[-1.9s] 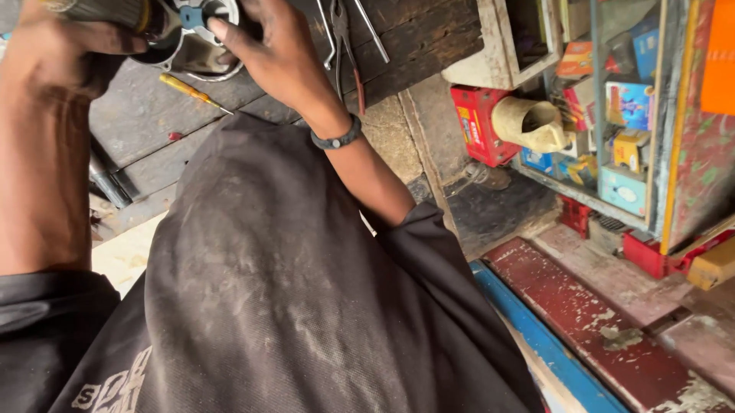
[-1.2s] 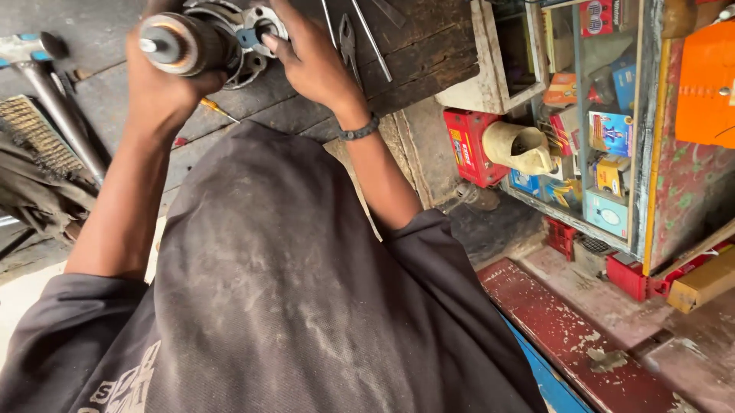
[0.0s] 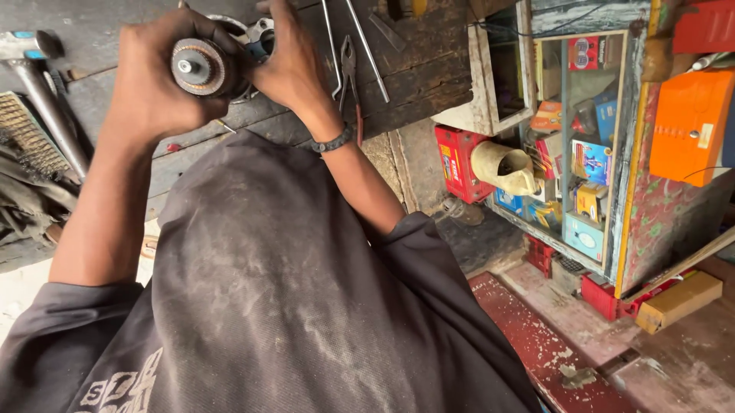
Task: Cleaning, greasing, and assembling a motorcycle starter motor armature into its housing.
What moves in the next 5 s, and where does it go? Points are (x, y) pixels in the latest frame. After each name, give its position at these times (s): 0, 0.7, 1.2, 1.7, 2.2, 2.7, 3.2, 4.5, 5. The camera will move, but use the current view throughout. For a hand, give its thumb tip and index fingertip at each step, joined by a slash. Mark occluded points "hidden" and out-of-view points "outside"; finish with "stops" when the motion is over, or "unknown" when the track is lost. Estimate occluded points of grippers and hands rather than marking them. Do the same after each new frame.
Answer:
starter motor armature: (201, 67) (183, 54) (196, 24) (191, 69) (179, 62) (181, 68) (186, 75) (178, 60) (178, 63)
silver starter motor housing: (253, 46) (252, 44) (257, 42) (256, 54) (249, 45) (241, 45) (244, 49) (238, 67) hidden
left hand: (218, 91)/(218, 52) (217, 76)/(196, 55) (231, 49)/(203, 25) (225, 103)/(211, 54) (230, 65)/(185, 32) (241, 103)/(186, 26) (245, 106)/(191, 37) (236, 110)/(195, 33) (235, 110)/(192, 34)
right hand: (238, 53)/outside (237, 45)/outside (258, 36)/outside (259, 54)/(293, 1) (261, 44)/outside (245, 51)/outside (256, 47)/outside (256, 75)/outside (229, 90)/outside

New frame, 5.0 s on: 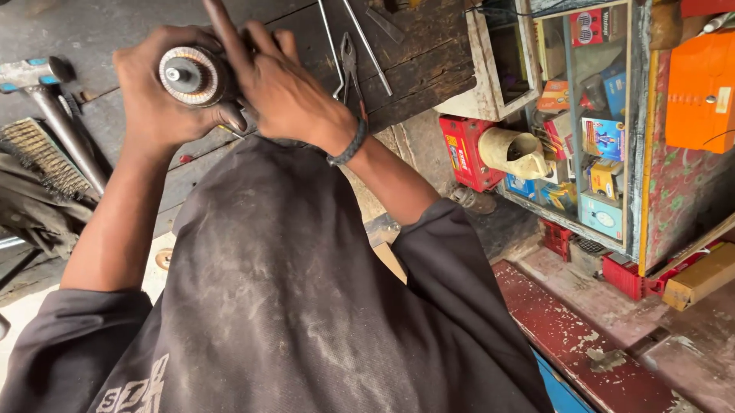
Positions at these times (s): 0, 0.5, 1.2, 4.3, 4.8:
starter motor armature: (193, 76) (196, 72) (202, 64) hidden hidden
right hand: (240, 99)/(218, 1) (258, 73)/(209, 7) (255, 80)/(245, 16) unknown

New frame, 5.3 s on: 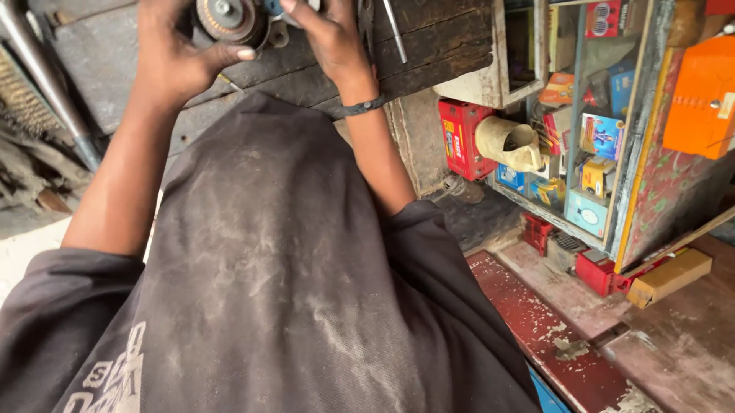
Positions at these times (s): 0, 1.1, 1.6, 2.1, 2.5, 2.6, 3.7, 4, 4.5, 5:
starter motor armature: (227, 15) (215, 19) (217, 8) (233, 6) (223, 11) (220, 9) (231, 2) outside stops
silver starter motor housing: (264, 23) (259, 23) (265, 13) (274, 15) (260, 18) (257, 14) (255, 9) outside (290, 3) (283, 14)
small red rubber plug: hidden hidden hidden hidden hidden hidden hidden (185, 92) (237, 96) (292, 101)
left hand: (260, 56)/outside (254, 65)/outside (253, 60)/outside (258, 59)/outside (262, 63)/outside (262, 63)/outside (258, 58)/outside (203, 26)/outside (193, 97)/(176, 85) (284, 101)/(282, 98)
right hand: (288, 1)/outside (296, 7)/outside (300, 3)/outside (307, 4)/outside (301, 5)/(316, 10) (303, 1)/(315, 2) outside outside (331, 0)/outside (314, 95)/(307, 76)

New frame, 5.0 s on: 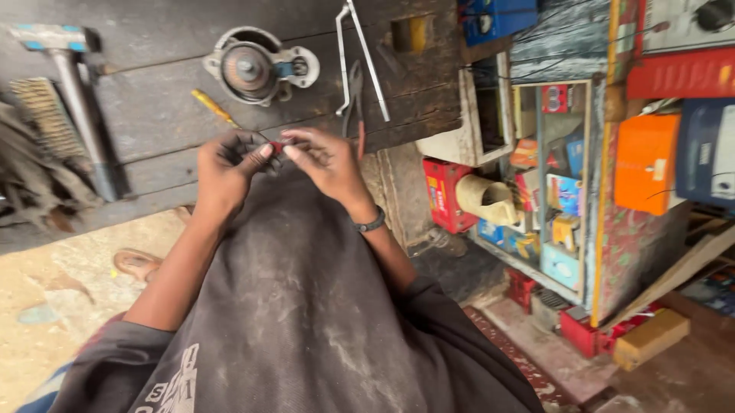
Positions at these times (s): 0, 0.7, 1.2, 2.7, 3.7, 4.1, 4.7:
starter motor armature: (247, 70) (247, 70) (247, 70) (247, 70) (245, 89) (245, 95) (241, 90)
silver starter motor housing: (266, 73) (266, 73) (266, 73) (266, 73) (278, 85) (273, 91) (271, 84)
small red rubber plug: (276, 148) (320, 87) (299, 80) hidden (278, 88) (273, 89) (271, 86)
left hand: (269, 148)/(268, 145) (318, 108)/(317, 104) (280, 141)/(272, 127) (265, 155)/(249, 135) (272, 134)/(223, 53) (264, 119)/(228, 65) (260, 112)/(207, 56)
right hand: (294, 143)/(289, 128) (323, 79)/(344, 19) (306, 79)/(320, 4) (280, 80)/(304, 15) (286, 91)/(309, 8) (289, 88)/(311, 32) (302, 86)/(330, 40)

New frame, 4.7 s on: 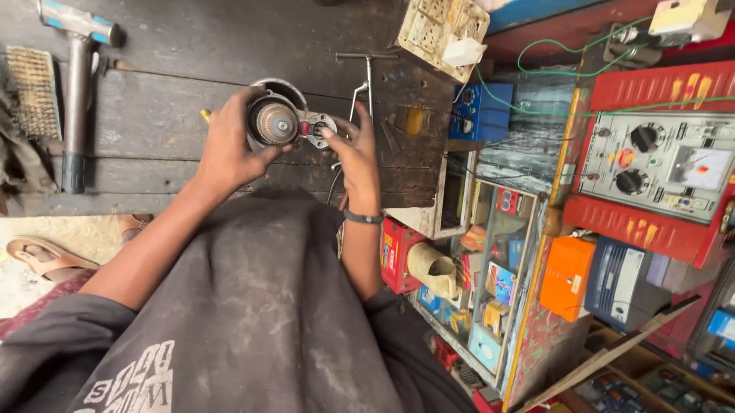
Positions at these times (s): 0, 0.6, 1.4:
silver starter motor housing: (299, 124) (293, 125) (275, 133)
left hand: (286, 146)/(258, 89) (284, 151)/(254, 87) (10, 152)/outside
right hand: (325, 133)/(357, 101) (398, 150)/(369, 133) (203, 204)/(192, 184)

